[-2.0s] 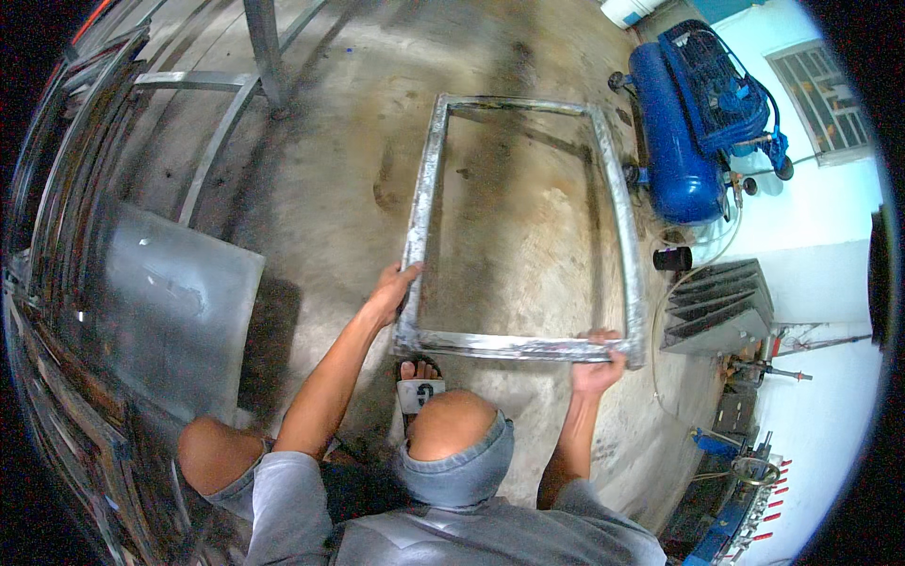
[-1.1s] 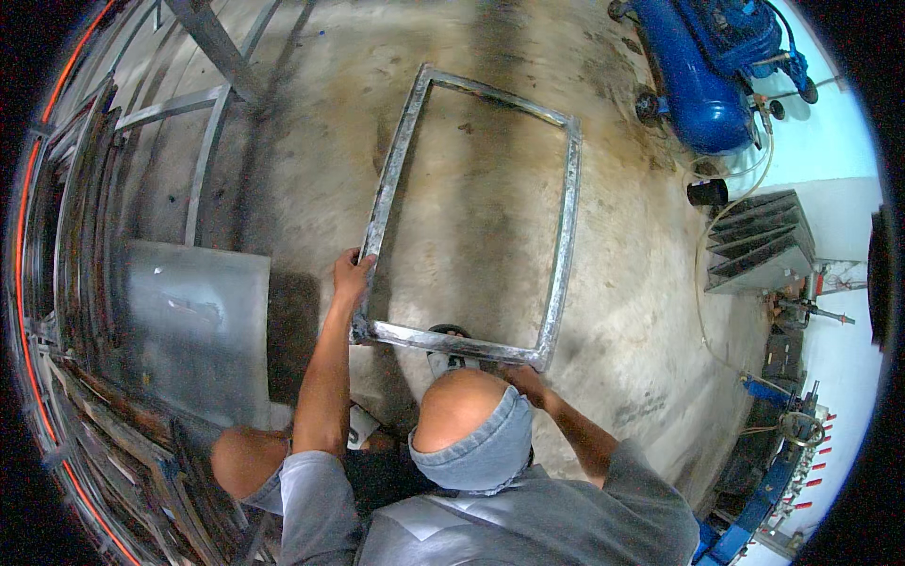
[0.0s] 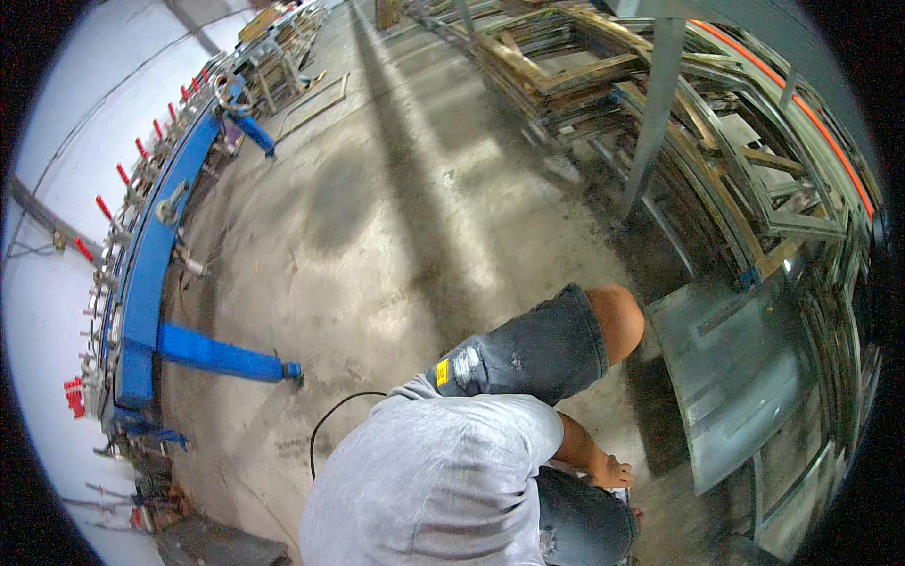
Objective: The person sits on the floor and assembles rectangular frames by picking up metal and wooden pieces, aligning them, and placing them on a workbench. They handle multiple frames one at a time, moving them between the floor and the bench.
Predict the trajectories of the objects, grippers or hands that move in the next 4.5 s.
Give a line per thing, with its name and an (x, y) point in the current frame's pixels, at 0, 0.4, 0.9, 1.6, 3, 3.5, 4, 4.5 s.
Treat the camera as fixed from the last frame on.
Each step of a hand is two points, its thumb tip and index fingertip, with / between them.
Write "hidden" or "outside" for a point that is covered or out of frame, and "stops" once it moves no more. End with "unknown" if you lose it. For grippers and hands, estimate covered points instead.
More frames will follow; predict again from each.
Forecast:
gray metal frame: (560, 560) (566, 551) outside outside stops
large metal frame with red inner edge: hidden hidden (865, 361) (865, 361) (844, 394) (818, 415) (780, 441) (742, 466)
left hand: (605, 492)/(623, 484) (601, 502)/(612, 492) (615, 545)/(619, 535) (574, 505)/(587, 491) (813, 364)/(810, 367) (748, 438)/(747, 439) (698, 466)/(690, 472) (661, 377)/(651, 400)
right hand: (636, 503)/(634, 505) outside/(561, 564) (439, 552)/(459, 535) (422, 546)/(438, 529) (377, 519)/(380, 518) outside/(659, 559) (705, 522)/(708, 525) outside

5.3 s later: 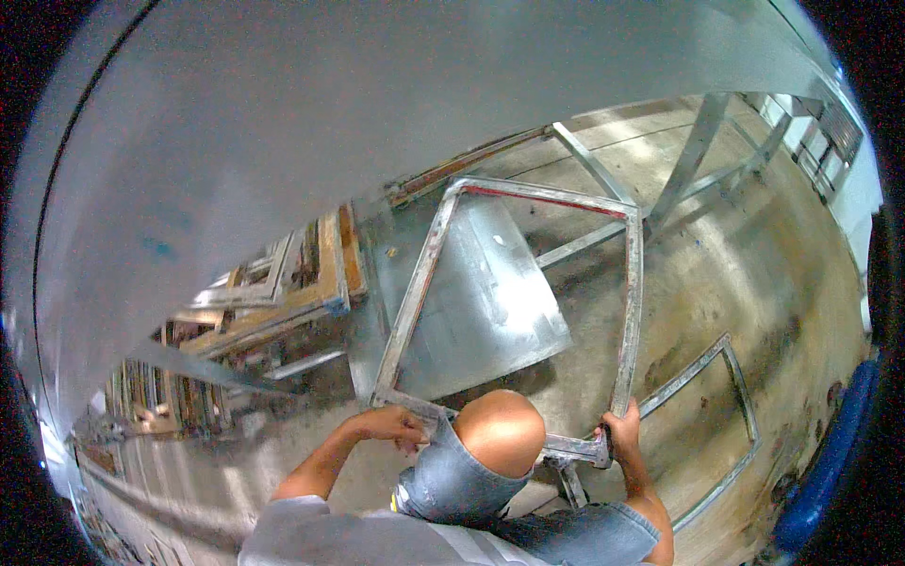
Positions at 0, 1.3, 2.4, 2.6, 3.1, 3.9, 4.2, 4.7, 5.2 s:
silver frame with rusty underside: hidden (502, 163) (502, 163) (502, 163) (509, 166) (529, 168) (537, 169) (485, 106) (464, 87)
metal frame with yellow face: hidden hidden (496, 170) (496, 170) (503, 172) (522, 175) (526, 175) hidden hidden
left hand: (426, 441)/(420, 445) (458, 214)/(456, 192) (523, 272)/(514, 245) (485, 259)/(479, 208) (471, 245)/(490, 217) (514, 264)/(498, 244) (520, 247)/(499, 228) (537, 124)/(514, 101) (510, 64)/(476, 59)
right hand: (605, 414)/(615, 401) (619, 488)/(618, 488) (652, 483)/(654, 476) (656, 473)/(658, 467) (634, 463)/(636, 459) (618, 480)/(617, 479) (623, 494)/(622, 491) (622, 484)/(622, 481) (613, 506)/(612, 501)

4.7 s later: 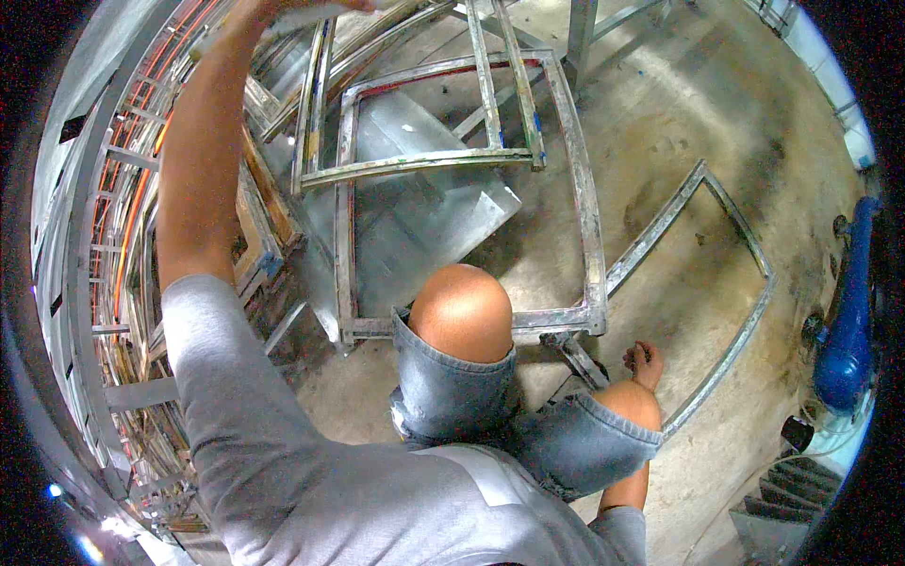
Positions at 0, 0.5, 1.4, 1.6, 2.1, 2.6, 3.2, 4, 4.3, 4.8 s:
silver frame with rusty underside: (318, 11) (284, 7) (399, 51) (394, 53) outside outside (183, 146) (175, 191) stops
metal frame with yellow face: hidden hidden (406, 70) (405, 72) (405, 72) (405, 72) (405, 72) (418, 61) (407, 71) (424, 80)
left hand: outside outside (426, 151)/(410, 137) (433, 154)/(411, 140) (357, 66)/(334, 58) (249, 15)/(242, 2) (169, 228)/(162, 216) (308, 129)/(286, 130) (320, 135)/(306, 138) (342, 211)/(338, 197)
right hand: (636, 346)/(635, 342) (636, 369)/(635, 365) (640, 359)/(641, 353) (634, 360)/(636, 354) (640, 361)/(643, 353) (636, 365)/(640, 358) (647, 336)/(652, 330) (668, 277)/(665, 273) (648, 338)/(647, 332) (665, 274)/(662, 268)

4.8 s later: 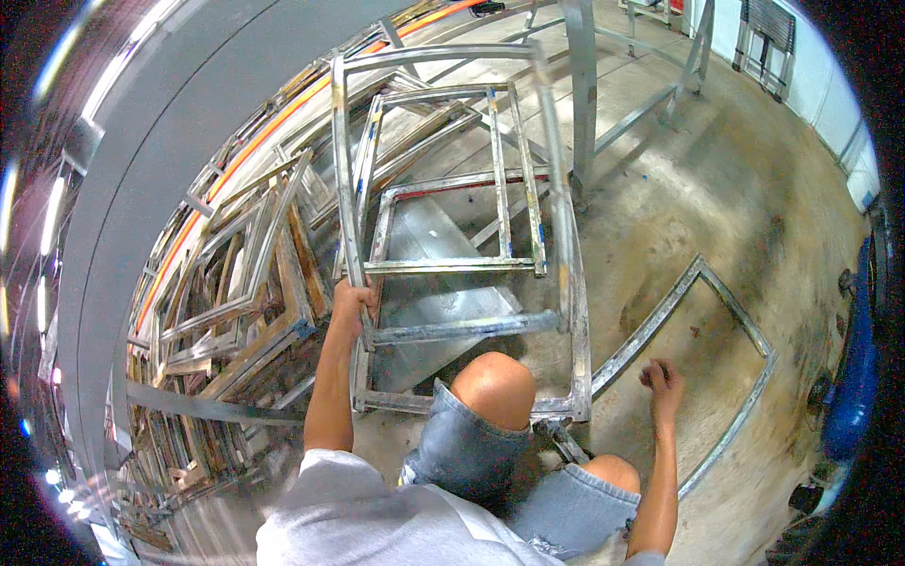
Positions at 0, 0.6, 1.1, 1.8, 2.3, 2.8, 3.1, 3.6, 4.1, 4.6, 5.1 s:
metal frame with yellow face: (452, 191) (592, 268) (740, 306) (734, 306) (804, 394) (797, 403) (799, 404) (790, 404) (768, 402) (718, 415) (674, 391)
left hand: (372, 296)/(371, 284) (467, 316)/(473, 315) (642, 262)/(637, 279) (686, 423)/(664, 451) (661, 287)/(676, 300) (698, 347)/(703, 340) (701, 354)/(708, 344) (716, 344)/(697, 359) (693, 327)/(680, 345) (640, 389)/(628, 385) (656, 271)/(650, 270)
right hand: (654, 367)/(653, 362) (650, 401)/(637, 408) (747, 438)/(728, 437) (729, 421)/(714, 415) (763, 500)/(759, 505) (759, 511)/(755, 516) (767, 511)/(763, 515) (766, 509)/(762, 514) (782, 514)/(777, 489) (723, 490)/(725, 493) (691, 461)/(693, 464)

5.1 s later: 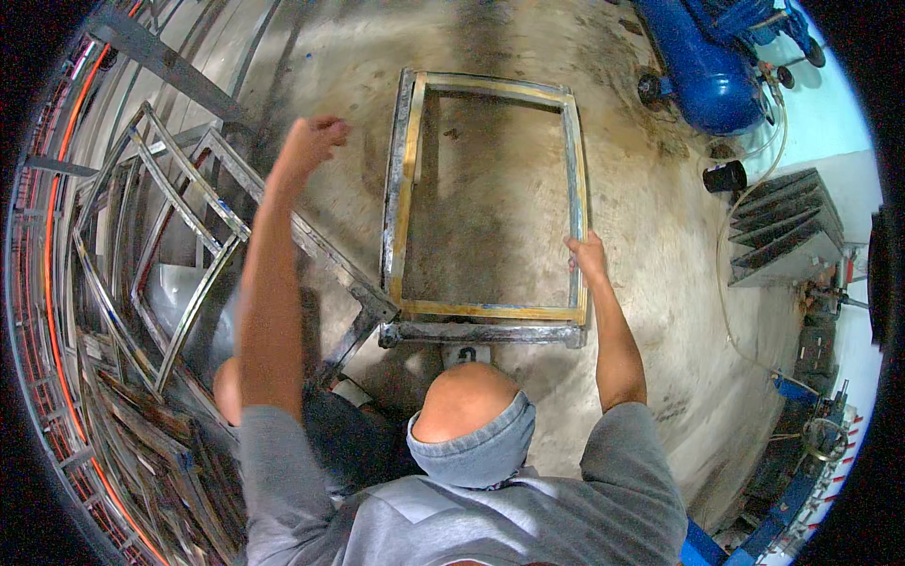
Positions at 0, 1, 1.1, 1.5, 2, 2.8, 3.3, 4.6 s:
brownish frame with green paint marks: (156, 243) (156, 243) (153, 240) (150, 238) (101, 258) (164, 244) (434, 36) (541, 82)
left hand: (346, 127)/(347, 130) (200, 356)/(172, 346) (210, 339)/(185, 327) (198, 325)/(184, 321) (128, 335)/(116, 333) (274, 358)/(249, 322) (284, 259)/(274, 239) (446, 182)/(450, 183)
right hand: (568, 239)/(574, 238) (546, 188)/(557, 178) (490, 199)/(496, 185) (410, 254)/(410, 245) (459, 235)/(459, 232) (280, 194)/(272, 175) (638, 191)/(640, 201) (588, 249)/(575, 244)

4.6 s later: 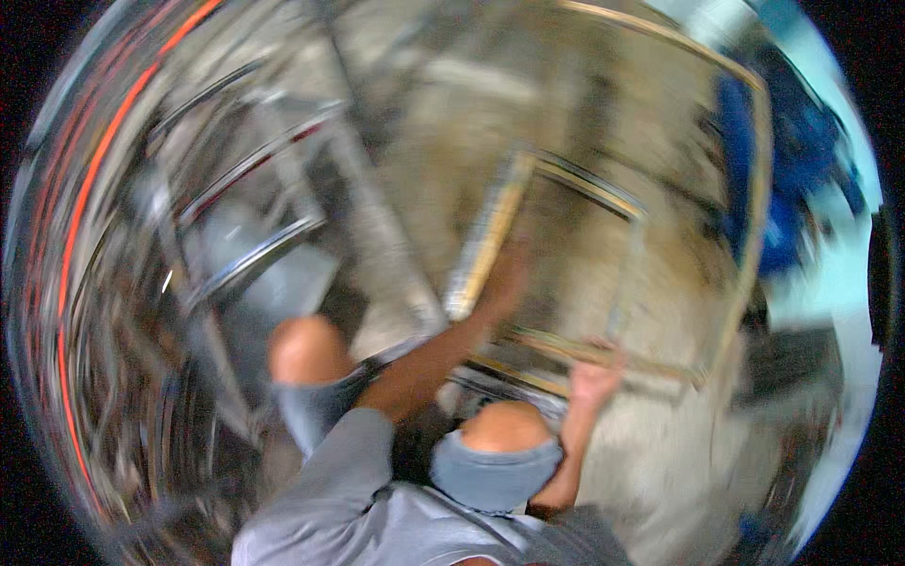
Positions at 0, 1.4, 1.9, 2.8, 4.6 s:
brownish frame with green paint marks: (629, 191) (549, 228) (432, 269) (303, 270) (287, 266)
small metal frame with blue paint marks: (233, 198) (206, 187) (141, 188) (185, 232) (696, 165)
left hand: (524, 249)/(525, 250) (171, 256)/(186, 259) (93, 269)/(102, 279) (113, 319)/(122, 332) (534, 117)/(532, 145)
right hand: (620, 343)/(611, 336) (659, 353)/(658, 352) (607, 300)/(612, 303) (375, 370)/(384, 386) (796, 339)/(784, 291)

